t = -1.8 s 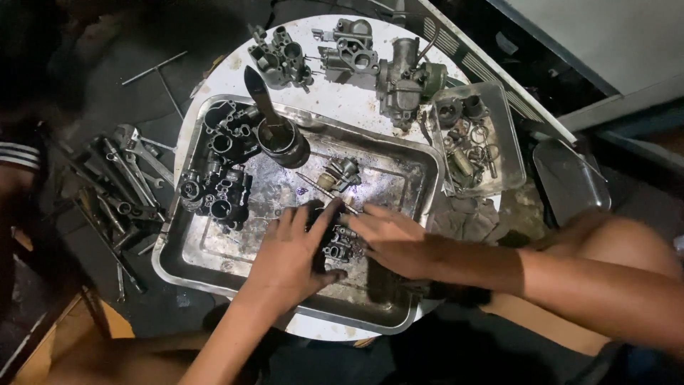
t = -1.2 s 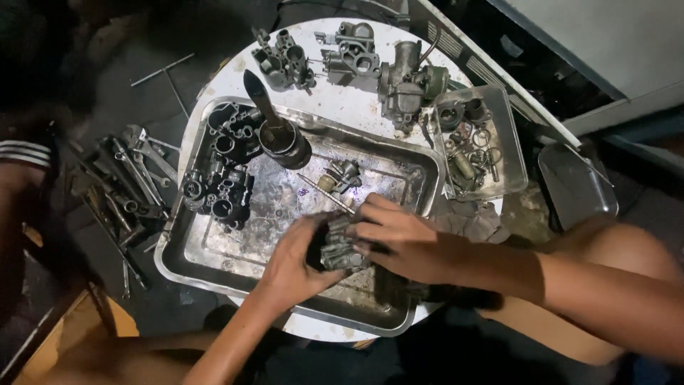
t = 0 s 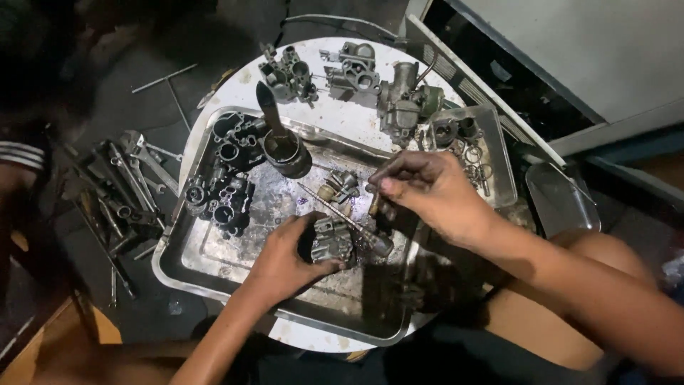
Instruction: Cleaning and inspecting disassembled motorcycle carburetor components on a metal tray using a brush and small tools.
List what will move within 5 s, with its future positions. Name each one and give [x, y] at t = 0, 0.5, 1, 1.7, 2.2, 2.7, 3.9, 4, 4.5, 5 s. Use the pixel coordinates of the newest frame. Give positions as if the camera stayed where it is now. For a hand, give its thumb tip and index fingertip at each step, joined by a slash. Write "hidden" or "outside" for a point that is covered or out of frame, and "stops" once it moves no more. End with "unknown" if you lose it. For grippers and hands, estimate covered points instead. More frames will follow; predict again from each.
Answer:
long screwdriver with rounded handle: [347, 220] [347, 220] [347, 220] [347, 220] [347, 220] [347, 220] [396, 205] [392, 218] [385, 220] [388, 223]
small brass tube piece: [374, 203] [377, 197] [367, 184] stops
left hand: [334, 268]/[320, 217] [338, 268]/[322, 223] [324, 250]/[312, 206] [330, 255]/[309, 203] [329, 264]/[312, 213] [324, 279]/[320, 223] [323, 267]/[308, 217] stops
right hand: [380, 186]/[377, 180] [379, 208]/[380, 192] [351, 254]/[342, 207] [354, 258]/[343, 220] [353, 272]/[340, 241] [337, 277]/[339, 253] [431, 220]/[436, 167] [429, 243]/[425, 183] [411, 245]/[413, 188] [430, 248]/[413, 195]

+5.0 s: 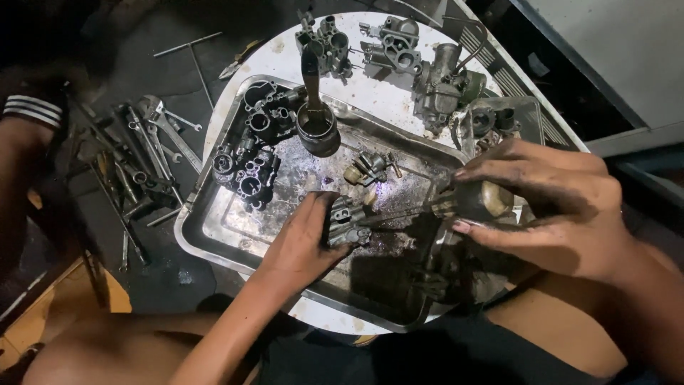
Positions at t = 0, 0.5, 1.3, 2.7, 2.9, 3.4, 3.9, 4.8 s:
grey metal carburetor body: [345, 222] [344, 222] [348, 222] [347, 218] [345, 216] [345, 213] [349, 212] [364, 219]
long screwdriver with rounded handle: [442, 205] [441, 223] [418, 211] [393, 198] [388, 189] [378, 168] [382, 164] [374, 168]
left hand: [346, 247]/[333, 194] [347, 248]/[331, 192] [346, 247]/[333, 197] [350, 242]/[335, 191] [346, 241]/[336, 192] [346, 241]/[328, 190] [343, 237]/[347, 185] [359, 204]/[370, 197]
right hand: [474, 237]/[462, 180] [473, 255]/[472, 189] [415, 223]/[443, 164] [415, 233]/[406, 178] [427, 215]/[381, 174] [368, 187]/[391, 132] [377, 189]/[371, 144] [363, 195]/[364, 164]

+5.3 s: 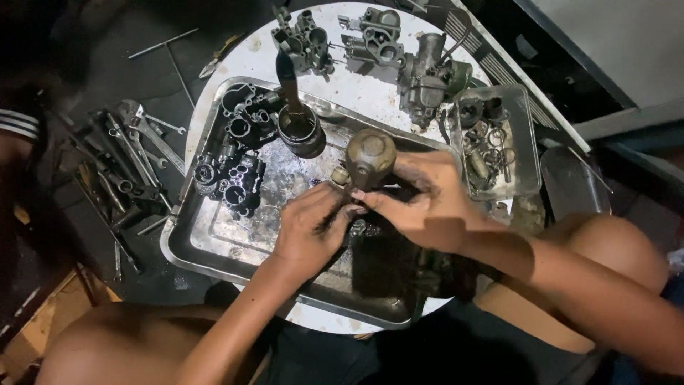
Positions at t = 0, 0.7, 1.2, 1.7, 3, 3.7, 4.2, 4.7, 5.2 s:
long screwdriver with rounded handle: [364, 173] [357, 185] [376, 168] [368, 180] [377, 185] [373, 178] [368, 174] [362, 185] [367, 187]
left hand: [347, 204]/[358, 200] [358, 241]/[335, 203] [349, 248]/[338, 203] [354, 220]/[360, 215] [348, 219]/[352, 215] [349, 221]/[355, 208] [341, 220]/[354, 209] [338, 223]/[350, 207] [343, 227]/[348, 215]
right hand: [359, 198]/[354, 176] [359, 204]/[348, 188] [375, 193]/[366, 176] [364, 206]/[366, 184] [360, 203]/[365, 181] [363, 205]/[357, 177] [365, 204]/[363, 172] [355, 211]/[358, 181] [360, 210]/[356, 189]

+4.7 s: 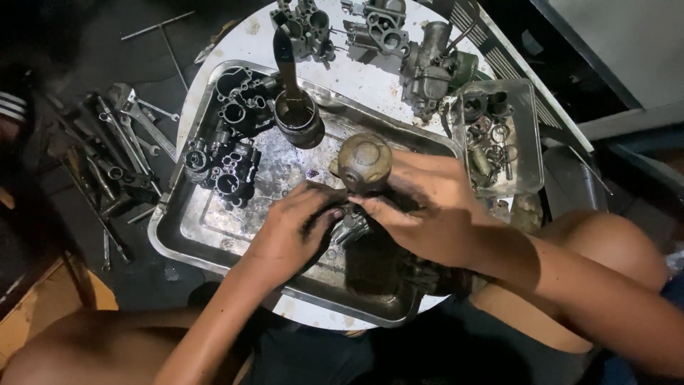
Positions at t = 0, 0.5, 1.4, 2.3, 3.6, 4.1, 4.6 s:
long screwdriver with rounded handle: [361, 175] [367, 177] [339, 192] [334, 185] [318, 213] [340, 191] [343, 174]
left hand: [334, 215]/[347, 199] [340, 220]/[345, 207] [332, 212]/[342, 216] [334, 210]/[340, 216] [331, 221]/[333, 223] [344, 214]/[348, 226] [348, 212]/[351, 215]
right hand: [354, 203]/[357, 171] [358, 201]/[356, 179] [340, 217]/[342, 190] [353, 229]/[356, 150] [346, 213]/[342, 200] [365, 198]/[361, 216] [346, 217]/[331, 190]

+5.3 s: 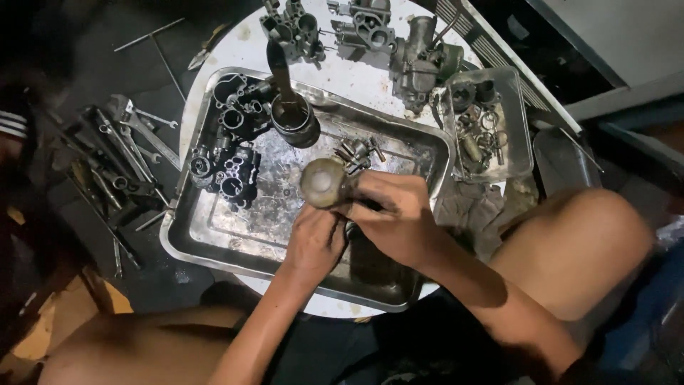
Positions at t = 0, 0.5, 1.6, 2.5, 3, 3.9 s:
grey metal carburetor body: [348, 220] [349, 224] [351, 217] [362, 215] [362, 216] [352, 223]
long screwdriver with rounded handle: [326, 191] [349, 164] [430, 162] [414, 173] [398, 166] [340, 194]
left hand: [340, 212]/[345, 219] [337, 201]/[343, 210] [347, 241]/[341, 206] [351, 230]/[358, 211] [351, 229]/[361, 211] [353, 222]/[362, 220]
right hand: [335, 200]/[340, 202] [334, 190]/[345, 190] [413, 187]/[421, 170] [392, 191]/[407, 206] [380, 193]/[384, 186] [356, 207]/[368, 218]

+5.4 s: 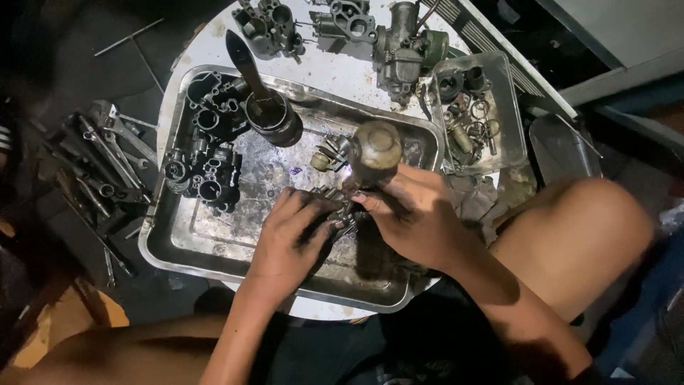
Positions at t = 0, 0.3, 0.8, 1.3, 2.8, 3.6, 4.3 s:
long screwdriver with rounded handle: [369, 167] [371, 165] [325, 186] [315, 193] [397, 139] [378, 187] [378, 187]
dark-handled cleaning brush: [248, 70] [248, 70] [248, 70] [248, 70] [248, 70] [248, 70] [270, 98]
left hand: [334, 225]/[344, 210] [332, 223]/[344, 207] [336, 225]/[348, 211] [331, 212]/[334, 223] [345, 231]/[336, 209] [347, 239]/[303, 199] [339, 247]/[306, 202]
right hand: [355, 191]/[350, 192] [360, 196]/[355, 195] [338, 205]/[328, 203] [329, 210]/[320, 212] [388, 158]/[395, 155] [300, 132]/[321, 72] [270, 116]/[266, 98]

